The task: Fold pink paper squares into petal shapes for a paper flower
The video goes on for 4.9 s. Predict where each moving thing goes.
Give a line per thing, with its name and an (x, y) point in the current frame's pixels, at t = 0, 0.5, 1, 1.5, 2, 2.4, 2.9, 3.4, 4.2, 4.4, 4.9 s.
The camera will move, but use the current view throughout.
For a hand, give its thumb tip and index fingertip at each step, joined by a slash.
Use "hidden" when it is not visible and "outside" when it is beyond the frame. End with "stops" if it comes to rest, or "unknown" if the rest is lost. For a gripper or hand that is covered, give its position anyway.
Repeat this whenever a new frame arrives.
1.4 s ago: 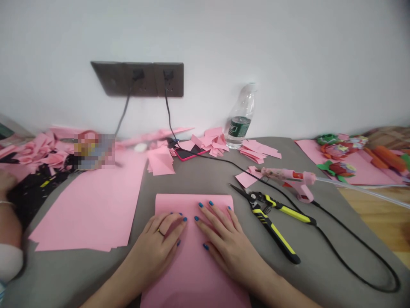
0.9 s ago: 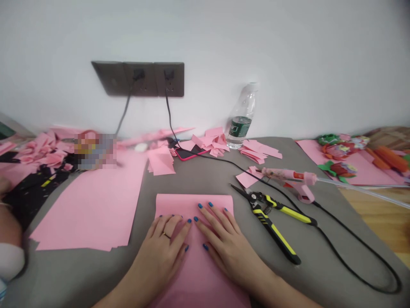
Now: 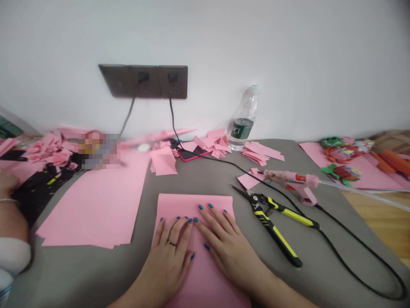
left hand: (186, 246)/(192, 224) (186, 246)/(193, 224) (193, 244)/(195, 224) (196, 243)/(198, 223) (200, 244)/(202, 224) (199, 244)/(200, 222) (200, 244)/(199, 227) (203, 248)/(198, 227) (202, 247)/(202, 223) (201, 246)/(201, 222) (196, 243)/(202, 222)
right hand: (213, 238)/(194, 221) (212, 239)/(194, 221) (213, 239)/(197, 224) (229, 256)/(210, 240) (237, 261)/(217, 245) (236, 260)/(216, 240) (220, 254)/(198, 235) (190, 216)/(173, 217) (191, 168)/(187, 175) (197, 163)/(198, 180) (226, 176)/(229, 195)

